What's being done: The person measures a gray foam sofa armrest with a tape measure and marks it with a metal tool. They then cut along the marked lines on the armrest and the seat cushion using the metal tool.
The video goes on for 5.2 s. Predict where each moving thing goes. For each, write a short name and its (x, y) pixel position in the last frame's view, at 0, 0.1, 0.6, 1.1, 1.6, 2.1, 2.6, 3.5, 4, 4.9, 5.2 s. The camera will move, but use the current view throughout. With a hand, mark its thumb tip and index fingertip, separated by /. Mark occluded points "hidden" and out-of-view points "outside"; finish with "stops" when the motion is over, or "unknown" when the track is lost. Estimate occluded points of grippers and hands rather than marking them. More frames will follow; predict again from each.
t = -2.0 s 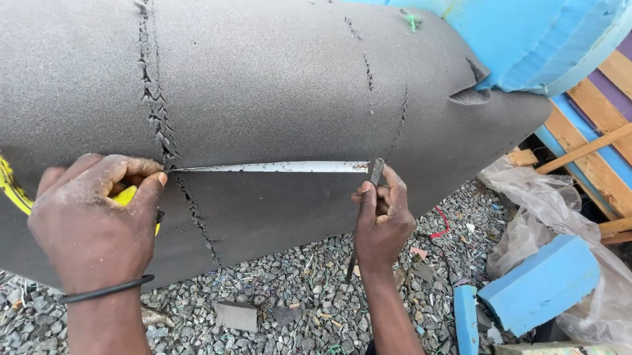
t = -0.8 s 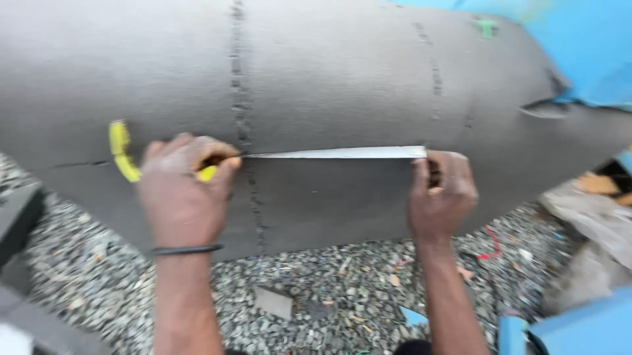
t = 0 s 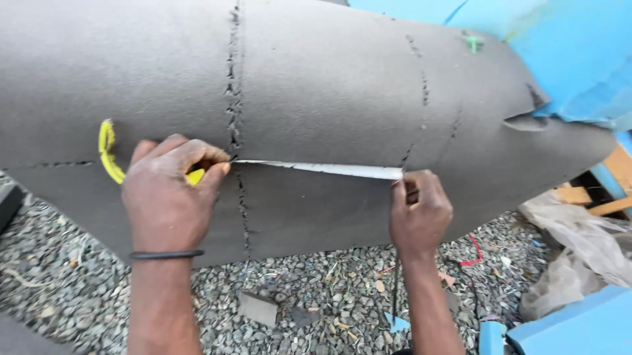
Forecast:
yellow tape measure: (296, 166) (297, 163) (290, 162) (308, 198) (301, 197) (301, 200) (299, 200) (302, 199) (300, 206) (289, 238) (289, 234)
thin metal cutting blade: (403, 189) (408, 182) (411, 189) (400, 206) (390, 204) (388, 206) (388, 206) (394, 202) (383, 213) (358, 239) (357, 239)
left hand: (225, 167)/(222, 158) (224, 168)/(220, 158) (209, 167)/(206, 163) (234, 204)/(235, 203) (230, 206)/(232, 206) (230, 209)/(230, 212) (231, 204)/(230, 210) (232, 210)/(233, 210) (236, 216)/(235, 218) (240, 243)/(236, 249) (241, 242)/(236, 246)
right hand: (405, 179)/(404, 181) (406, 178)/(405, 181) (404, 177)/(404, 181) (392, 200)/(398, 200) (387, 197)/(392, 197) (386, 200)/(390, 201) (384, 200)/(386, 202) (392, 201)/(391, 201) (381, 213)/(383, 212) (359, 238)/(361, 237) (356, 239)/(360, 239)

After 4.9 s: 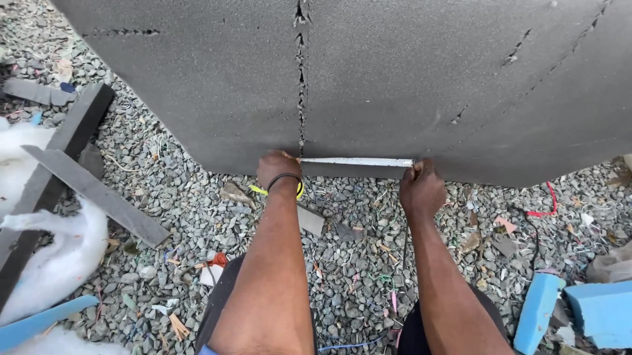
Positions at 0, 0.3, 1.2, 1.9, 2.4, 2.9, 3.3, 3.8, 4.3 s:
yellow tape measure: (341, 161) (341, 157) (343, 160) (345, 161) (344, 161) (342, 165) (347, 170) (370, 89) (367, 15)
thin metal cutting blade: (413, 172) (411, 171) (413, 169) (416, 168) (415, 174) (414, 180) (450, 178) (565, 105) (566, 44)
left hand: (292, 160)/(288, 166) (293, 160)/(288, 162) (288, 161)/(285, 164) (288, 163)/(286, 165) (287, 163)/(284, 165) (289, 162)/(284, 166) (304, 171)/(299, 182) (329, 116)/(328, 132) (337, 71)/(341, 87)
right hand: (414, 170)/(417, 169) (410, 171)/(415, 172) (411, 170)/(414, 173) (415, 168)/(418, 168) (413, 172)/(415, 173) (412, 182)/(413, 182) (446, 178)/(449, 174) (559, 121)/(584, 90) (554, 69)/(585, 2)

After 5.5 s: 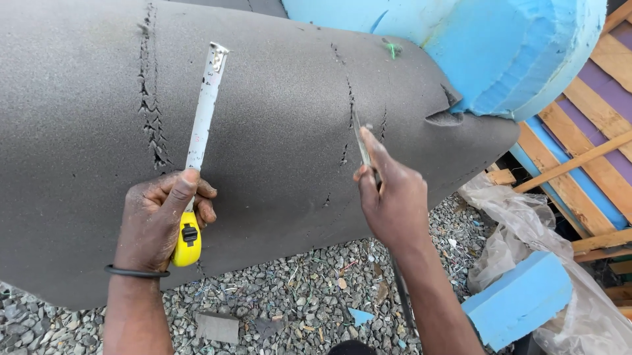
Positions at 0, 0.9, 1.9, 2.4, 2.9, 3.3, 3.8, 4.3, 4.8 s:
yellow tape measure: (196, 154) (192, 153) (197, 154) (196, 154) (195, 158) (204, 231) (210, 232) stops
thin metal cutting blade: (365, 158) (355, 195) (336, 217) (344, 204) (329, 237) (328, 242) (319, 247) (318, 245) (314, 251)
right hand: (367, 166)/(362, 129) (355, 207)/(362, 177) (339, 226)/(337, 230) (344, 212)/(344, 215) (332, 245)/(331, 248) (329, 252)/(330, 254) (321, 257)/(320, 257) (318, 254)/(319, 255) (315, 260)/(315, 259)

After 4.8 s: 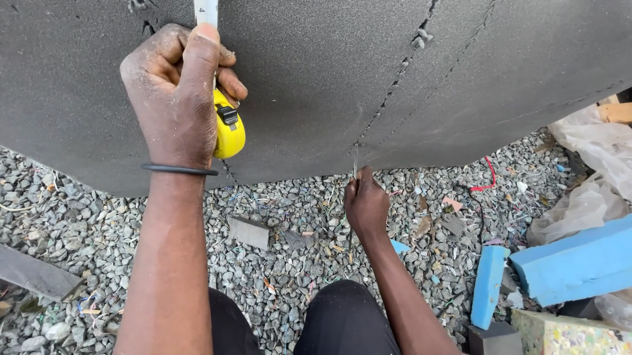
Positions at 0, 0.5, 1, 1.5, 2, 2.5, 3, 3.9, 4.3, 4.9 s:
yellow tape measure: (228, 128) (228, 126) (227, 127) (228, 125) (216, 133) (302, 143) (307, 154) (285, 160) (282, 160) (280, 162)
thin metal cutting blade: (355, 174) (365, 166) (352, 193) (353, 192) (419, 127) (371, 151) (380, 154) (360, 163) (349, 166) (340, 166)
left hand: (210, 30)/(227, 68) (212, 29)/(226, 69) (212, 31)/(225, 70) (212, 31)/(227, 69) (214, 43)/(231, 73) (280, 152)/(284, 161) (253, 184)/(256, 173) (230, 167)/(210, 171) (228, 168)/(220, 176) (235, 167)/(222, 174)
right hand: (355, 183)/(355, 182) (363, 174)/(364, 177) (353, 200)/(355, 195) (353, 195)/(355, 193) (401, 138)/(403, 136) (338, 143)/(337, 144) (350, 147)/(349, 150) (336, 158)/(337, 163) (323, 158)/(322, 165) (312, 157)/(313, 166)

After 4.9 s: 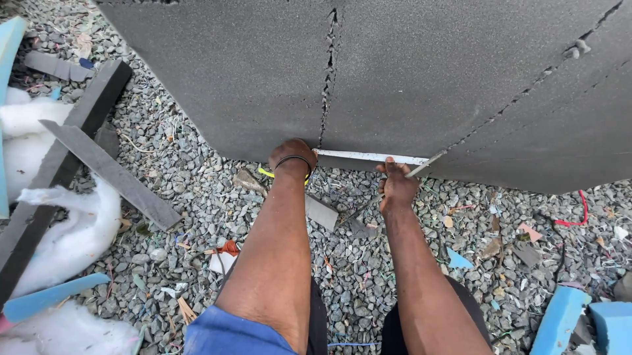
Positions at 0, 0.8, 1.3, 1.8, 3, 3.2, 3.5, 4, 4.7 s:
yellow tape measure: (357, 156) (357, 159) (352, 157) (354, 159) (349, 163) (349, 164) (347, 164) (323, 180) (344, 170)
thin metal cutting blade: (417, 171) (426, 181) (438, 181) (433, 183) (417, 203) (457, 181) (449, 191) (425, 205) (475, 208)
left hand: (315, 152)/(301, 158) (305, 150)/(295, 159) (309, 154)/(297, 163) (309, 157)/(295, 163) (311, 158)/(298, 167) (310, 159)/(295, 165) (312, 165)/(299, 166) (291, 188)/(294, 198) (314, 170)/(309, 175)
right hand: (390, 156)/(389, 166) (413, 172)/(414, 176) (421, 168)/(422, 171) (419, 173)/(416, 176) (463, 197)/(433, 192) (453, 191)/(439, 189) (438, 193)/(438, 193) (421, 210)/(423, 207) (468, 215)/(468, 217)

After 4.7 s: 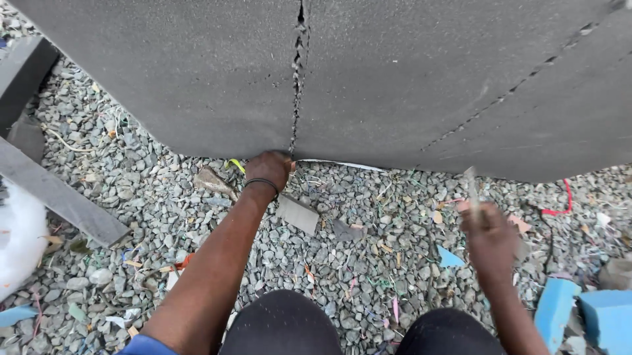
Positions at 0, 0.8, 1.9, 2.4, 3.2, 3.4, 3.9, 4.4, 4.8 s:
yellow tape measure: (326, 162) (327, 172) (333, 166) (326, 162) (325, 161) (327, 160) (304, 190) (350, 13) (379, 43)
thin metal cutting blade: (474, 199) (360, 189) (388, 185) (392, 205) (391, 186) (394, 182) (410, 225) (403, 194) (396, 186)
left hand: (293, 162)/(286, 168) (286, 175)/(286, 182) (285, 159)/(281, 166) (277, 157)/(274, 166) (274, 164)/(271, 167) (275, 163)/(272, 165) (266, 205)/(259, 208) outside outside
right hand: (467, 206)/(466, 209) (371, 194)/(366, 181) (384, 193)/(394, 184) (392, 216)/(393, 213) (387, 201)/(390, 198) (391, 195)/(393, 195) (409, 230)/(408, 224) (395, 204)/(396, 201) (396, 198)/(396, 195)

